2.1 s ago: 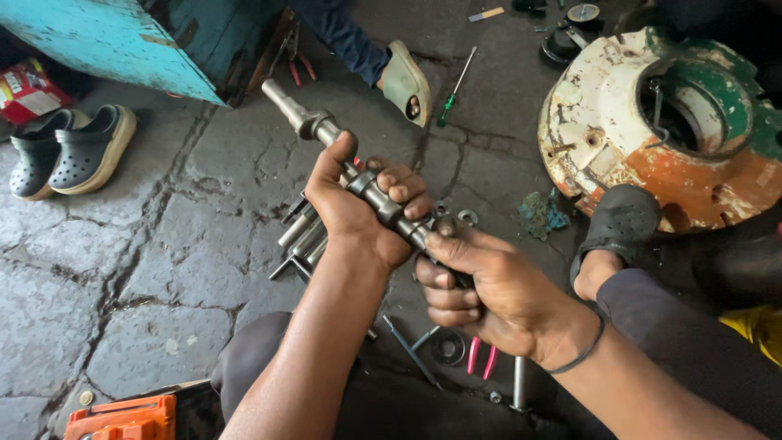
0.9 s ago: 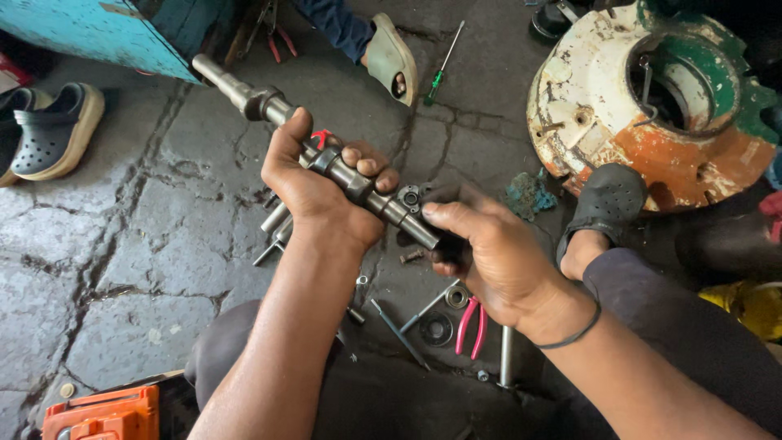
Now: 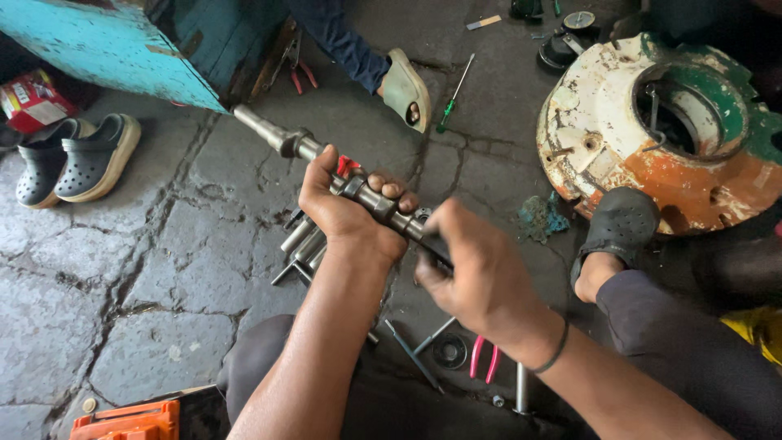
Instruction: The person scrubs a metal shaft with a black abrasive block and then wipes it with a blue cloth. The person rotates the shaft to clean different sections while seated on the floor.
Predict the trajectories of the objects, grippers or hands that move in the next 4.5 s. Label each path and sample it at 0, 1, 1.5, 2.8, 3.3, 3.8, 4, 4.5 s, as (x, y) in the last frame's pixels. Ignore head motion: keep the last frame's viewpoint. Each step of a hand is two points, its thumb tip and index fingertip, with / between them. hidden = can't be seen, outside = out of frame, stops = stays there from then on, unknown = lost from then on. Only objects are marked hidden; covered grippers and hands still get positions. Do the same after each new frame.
steel crankshaft: (347, 186) (338, 188) (341, 187) (365, 141) (379, 157) (358, 174) (359, 172) (326, 153)
black abrasive piece: (436, 253) (432, 248) (428, 255) hidden hidden (462, 256) stops
left hand: (326, 149)/(352, 176) (312, 151)/(346, 181) (309, 146)/(343, 176) (366, 149)/(395, 172) (385, 164)/(405, 189) (326, 140)/(371, 182) (325, 137)/(372, 179) (280, 122)/(341, 156)
right hand: (418, 251)/(434, 232) (424, 229)/(430, 233) (421, 241)/(435, 234) (395, 298)/(437, 266) (420, 318)/(436, 289) (453, 270)/(461, 235) (466, 256)/(466, 227) (479, 257)/(451, 230)

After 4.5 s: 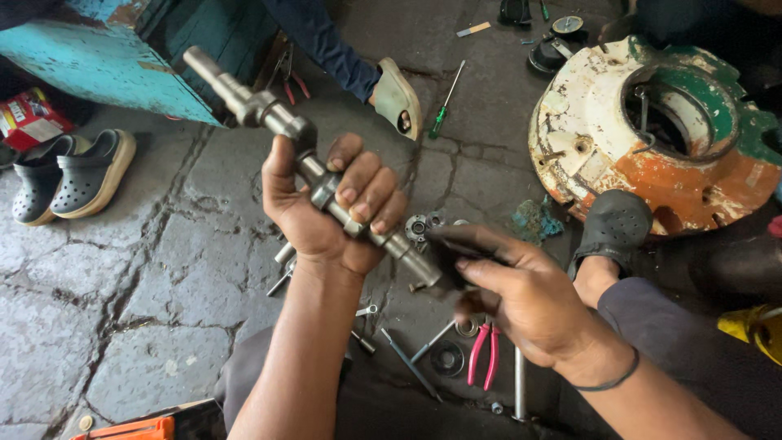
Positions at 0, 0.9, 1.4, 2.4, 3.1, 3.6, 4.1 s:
steel crankshaft: (313, 170) (292, 172) (296, 175) (311, 184) (312, 184) (308, 183) (298, 172)
black abrasive piece: (455, 260) (444, 261) (439, 243) (432, 264) (432, 266) (433, 250) (448, 270)
left hand: (267, 142)/(327, 172) (247, 145)/(308, 169) (248, 148)/(308, 170) (265, 152)/(318, 176) (268, 153)/(321, 178) (259, 149)/(317, 177) (245, 146)/(309, 179)
right hand: (469, 267)/(441, 241) (410, 262)/(435, 248) (425, 242)/(439, 237) (420, 254)/(435, 245) (416, 258)/(428, 248) (430, 249)/(432, 247) (443, 228)/(424, 243)

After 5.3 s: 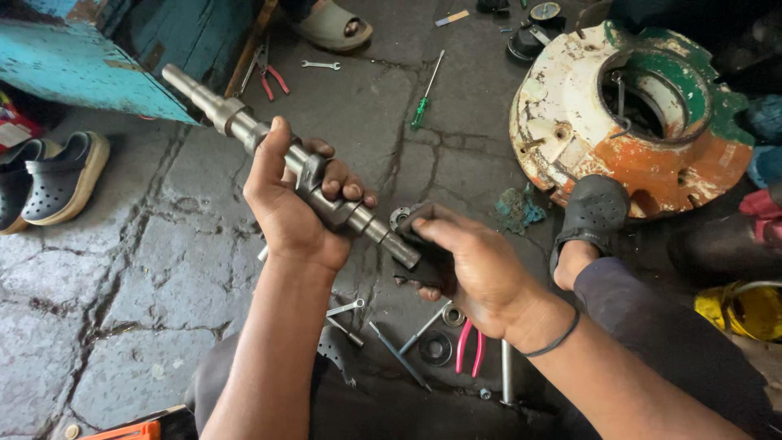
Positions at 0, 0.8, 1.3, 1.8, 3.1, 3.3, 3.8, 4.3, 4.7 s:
steel crankshaft: (299, 165) (306, 170) (304, 174) (305, 172) (305, 189) (307, 187) (316, 183) (320, 184) (312, 179)
black abrasive piece: (428, 254) (421, 245) (405, 259) (416, 256) (448, 220) (452, 204) (445, 210) (458, 220) (460, 220)
left hand: (269, 125)/(319, 155) (283, 126)/(327, 154) (284, 126)/(320, 160) (285, 126)/(324, 158) (268, 140)/(319, 166) (274, 139)/(322, 167) (310, 140)/(336, 170) (299, 135)/(340, 167) (265, 136)/(332, 163)
right hand: (423, 222)/(407, 230) (400, 250)/(412, 240) (386, 252)/(408, 244) (404, 228)/(405, 238) (467, 206)/(454, 188) (495, 184)/(462, 186) (460, 223)/(444, 188) (459, 221)/(458, 203) (467, 210)/(459, 207)

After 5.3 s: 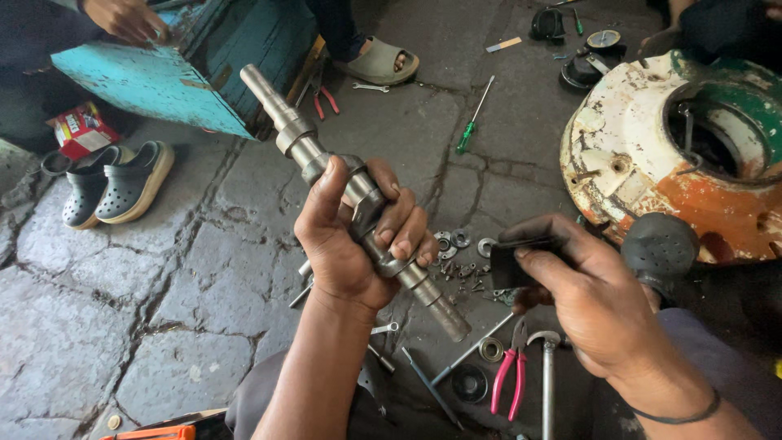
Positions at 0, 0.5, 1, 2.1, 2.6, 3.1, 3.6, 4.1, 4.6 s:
steel crankshaft: (362, 203) (376, 200) (373, 208) (406, 228) (430, 251) (418, 278) (445, 268) (473, 266) (499, 272)
black abrasive piece: (516, 260) (523, 224) (536, 188) (571, 205) (550, 247) (554, 236) (554, 229) (570, 239) (606, 219)
left hand: (322, 162)/(383, 193) (372, 167)/(403, 189) (364, 164)/(388, 190) (426, 215)/(425, 222) (460, 240)/(454, 252) (465, 264)/(452, 291) (507, 277)/(481, 299) (524, 284)/(497, 301) (541, 296)/(508, 285)
right hand: (528, 256)/(512, 247) (531, 220)/(520, 206) (536, 174)/(523, 167) (543, 226)/(538, 191) (525, 278)/(530, 214) (522, 265)/(541, 196) (515, 252)/(527, 199) (580, 209)/(547, 194) (675, 181)/(577, 159)

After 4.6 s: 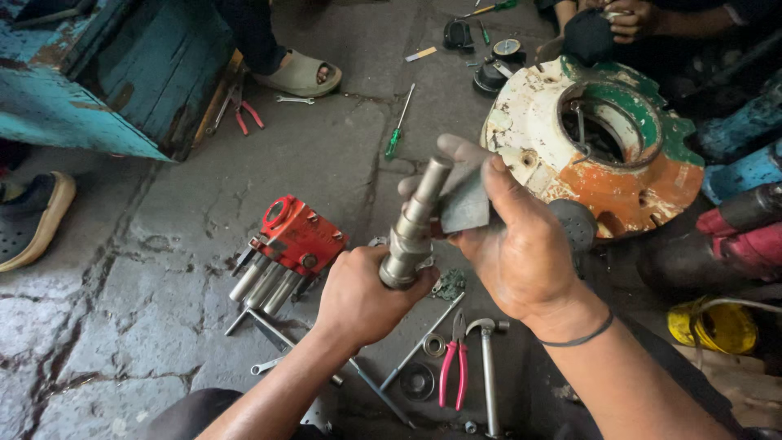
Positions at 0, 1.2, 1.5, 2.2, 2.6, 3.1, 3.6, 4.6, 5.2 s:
steel crankshaft: (401, 263) (338, 243) (340, 245) (332, 235) (321, 231) (303, 231) (304, 226) (287, 214) (302, 217)
black abrasive piece: (464, 200) (498, 226) (492, 195) (460, 245) (461, 254) (488, 236) (414, 284) (365, 296) (418, 252)
left hand: (436, 280)/(412, 274) (320, 234)/(317, 230) (317, 229)/(320, 227) (307, 222)/(309, 217) (317, 203)/(296, 210) (299, 189)/(284, 203) (311, 187)/(286, 187) (279, 205)/(302, 204) (262, 162)/(300, 207)
right hand: (504, 162)/(440, 150) (487, 203)/(462, 179) (474, 184)/(479, 171) (460, 264)/(442, 251) (459, 276)/(446, 258) (479, 251)/(472, 240) (410, 284)/(399, 271) (353, 325)/(347, 280) (412, 253)/(415, 241)

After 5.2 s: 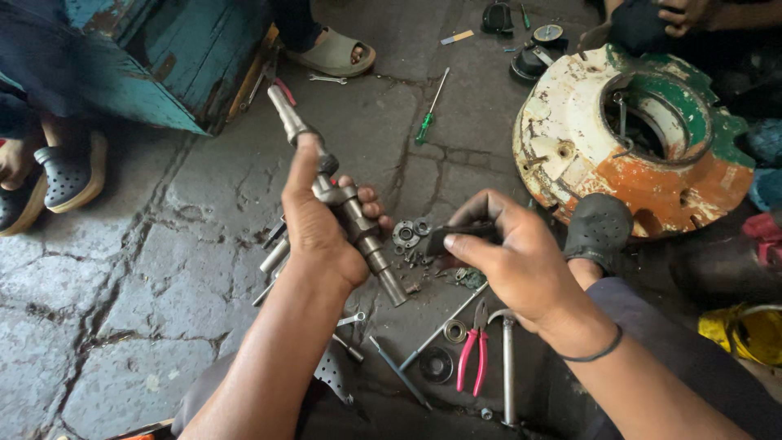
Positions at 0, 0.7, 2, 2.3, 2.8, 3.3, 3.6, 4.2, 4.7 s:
steel crankshaft: (337, 198) (328, 188) (313, 183) (314, 187) (314, 187) (313, 194) (310, 197) (317, 196) (309, 193)
black abrasive piece: (455, 238) (447, 234) (432, 258) (433, 257) (432, 257) (429, 263) (452, 245) (449, 227) (447, 231)
left hand: (301, 140)/(336, 187) (307, 129)/(332, 173) (282, 136)/(320, 179) (283, 137)/(320, 178) (278, 138)/(317, 179) (275, 144)/(314, 185) (266, 147)/(308, 189) (277, 145)/(313, 182) (281, 145)/(308, 182)
right hand: (449, 239)/(452, 228) (433, 243)/(445, 223) (429, 249)/(427, 244) (413, 259)/(433, 248) (416, 248)/(430, 246) (423, 242)/(418, 257) (454, 228)/(448, 231) (468, 203)/(447, 215) (462, 208)/(438, 221)

